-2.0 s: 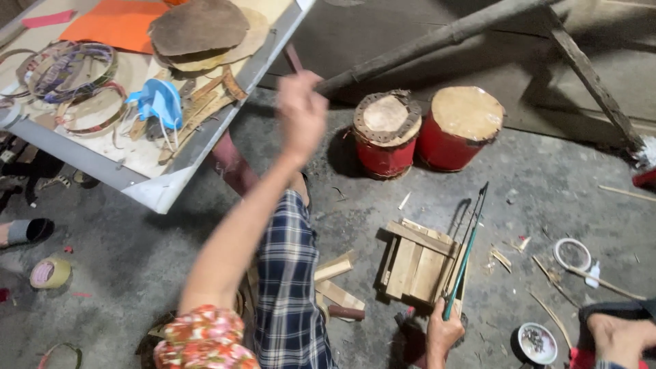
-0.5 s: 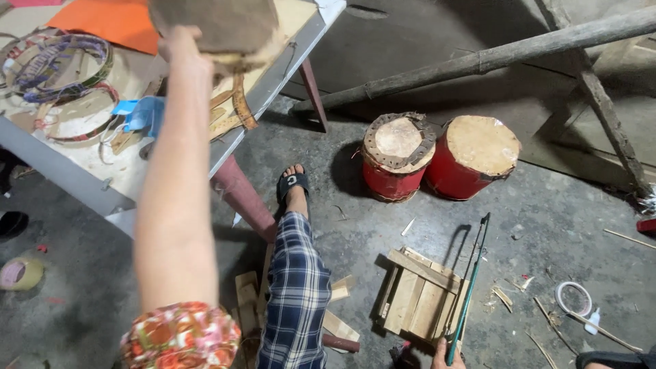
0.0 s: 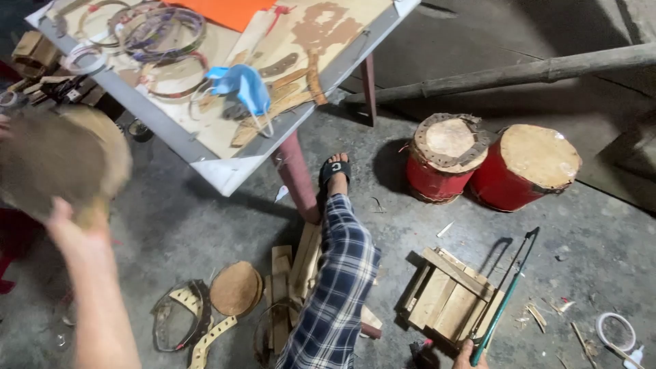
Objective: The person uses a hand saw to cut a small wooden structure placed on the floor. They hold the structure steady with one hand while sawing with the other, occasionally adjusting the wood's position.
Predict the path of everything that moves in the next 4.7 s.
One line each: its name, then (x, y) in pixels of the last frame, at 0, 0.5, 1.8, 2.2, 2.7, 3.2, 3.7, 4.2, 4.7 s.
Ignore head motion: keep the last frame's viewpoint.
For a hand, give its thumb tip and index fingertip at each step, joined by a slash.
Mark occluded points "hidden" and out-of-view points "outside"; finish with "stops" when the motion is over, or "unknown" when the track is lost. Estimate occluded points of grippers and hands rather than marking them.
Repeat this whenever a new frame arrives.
green hacksaw: (507, 292) (504, 304) (539, 319) (542, 318) (528, 310) (488, 299) (502, 295) (481, 278) (481, 277)
stack of round hide pieces: (62, 166) (93, 202) hidden hidden hidden hidden hidden hidden hidden
flat wooden slat: (457, 275) (457, 275) (457, 275) (466, 275) (453, 270) (433, 267) (434, 270) (428, 270) (425, 268)
small slatted wooden box: (449, 302) (449, 302) (452, 302) (467, 306) (456, 304) (436, 302) (428, 299) stops
left hand: (65, 199)/(66, 190) (84, 218)/(101, 226) (436, 299)/(410, 272) (455, 293)/(463, 263) (459, 300)/(473, 267) (443, 294)/(453, 268) (451, 288)/(458, 279) (454, 287)/(451, 273) (442, 283)/(440, 266)
right hand: (469, 341)/(463, 342) (473, 349)/(472, 360) (493, 354)/(482, 362) (500, 353)/(490, 360) (486, 348)/(480, 354) (460, 344)/(452, 352) (469, 338)/(460, 351) (452, 333)/(446, 341) (449, 333)/(444, 340)

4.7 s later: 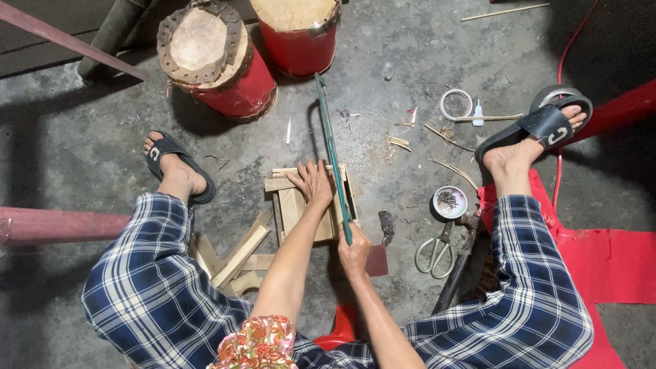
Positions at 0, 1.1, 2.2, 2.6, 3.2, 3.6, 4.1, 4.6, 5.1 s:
green hacksaw: (333, 159) (340, 160) (344, 164) (342, 163) (344, 161) stops
red drum with plain hide top: (297, 29) (297, 29) (296, 7) (288, 10) (289, 9) (287, 9) (280, 13) (276, 20) (276, 39)
red drum with perforated strap on top: (215, 60) (215, 60) (215, 60) (203, 57) (198, 56) (192, 62) stops
left hand: (325, 179)/(314, 167) (318, 139)/(305, 124) (283, 27)/(275, 29) (255, 32)/(257, 29) (265, 20)/outside (288, 48)/(318, 15) (262, 49)/(296, 28) (243, 70)/(280, 42) (325, 164)/(320, 172)

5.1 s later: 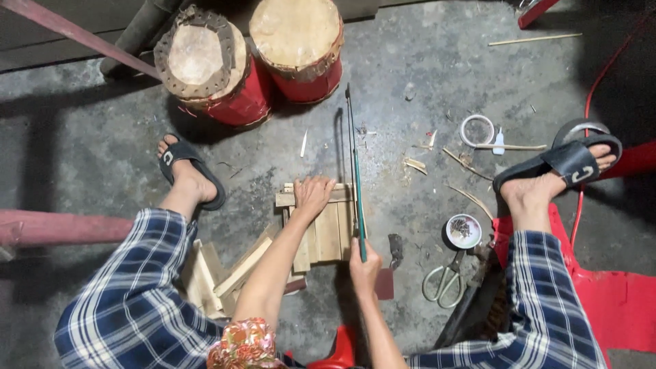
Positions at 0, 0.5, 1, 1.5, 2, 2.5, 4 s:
left hand: (336, 180)/(330, 186) (347, 193)/(344, 185) (346, 195)/(344, 183) (341, 193)/(340, 188) (340, 196)/(340, 189) (345, 189)/(347, 195) (345, 190)/(349, 192)
right hand: (355, 236)/(353, 250) (361, 240)/(359, 256) (359, 242)/(357, 256) (351, 247)/(350, 255) (349, 246)/(349, 253) (351, 236)/(351, 249) (351, 231)/(348, 235)

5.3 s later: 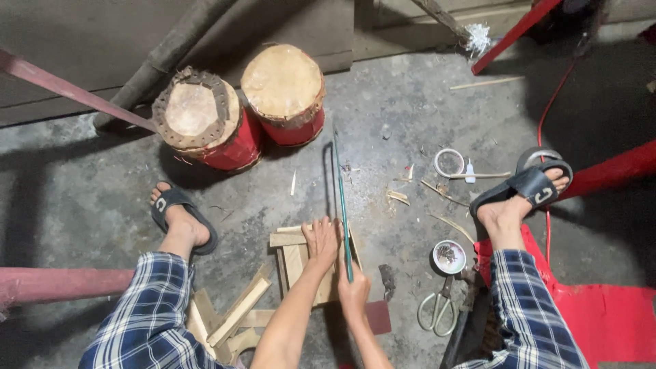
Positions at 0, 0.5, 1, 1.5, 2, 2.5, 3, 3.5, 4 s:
right hand: (343, 259)/(341, 266) (344, 258)/(342, 267) (344, 250)/(341, 258) (343, 245)/(339, 248) (343, 249)/(341, 251) (343, 252)/(341, 253) (344, 261)/(340, 265) (344, 269)/(341, 272) (344, 270)/(341, 277)

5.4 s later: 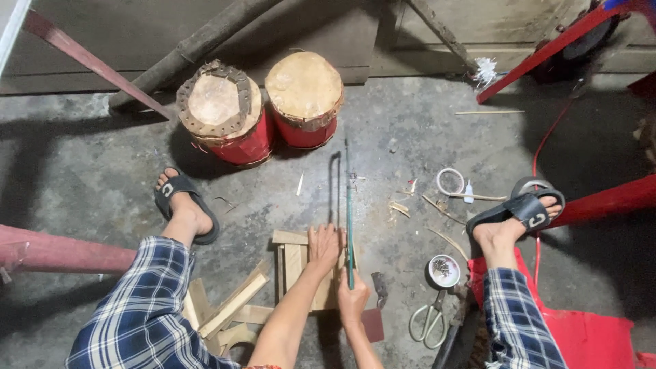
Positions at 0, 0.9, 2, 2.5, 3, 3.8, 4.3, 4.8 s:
flat wooden slat: (309, 239) (308, 241) (314, 229) stops
left hand: (342, 232)/(341, 236) (331, 257)/(329, 238) (332, 248)/(330, 233) (336, 222)/(329, 227) stops
right hand: (344, 269)/(342, 271) (346, 269)/(343, 275) (348, 252)/(346, 262) stops

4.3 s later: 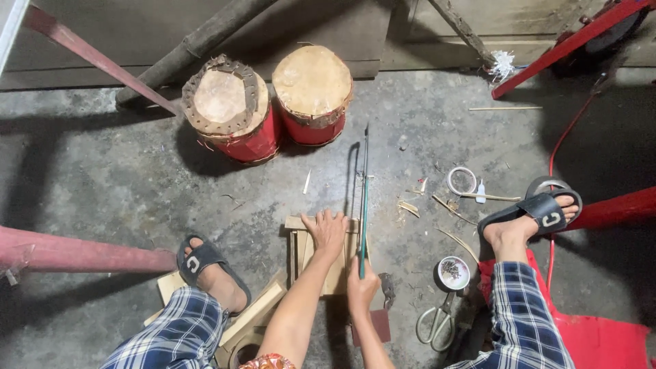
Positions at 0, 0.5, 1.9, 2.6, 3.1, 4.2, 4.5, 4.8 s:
green hacksaw: (364, 203) (364, 200) (365, 206) (362, 185) (361, 203) (367, 188) (366, 206) (362, 203)
right hand: (357, 256)/(354, 263) (358, 255)/(353, 263) (359, 260)/(353, 267) (357, 240)/(354, 247) (359, 260)/(358, 270) (358, 240)/(357, 252) (358, 261)/(355, 267) (359, 262)/(356, 269)

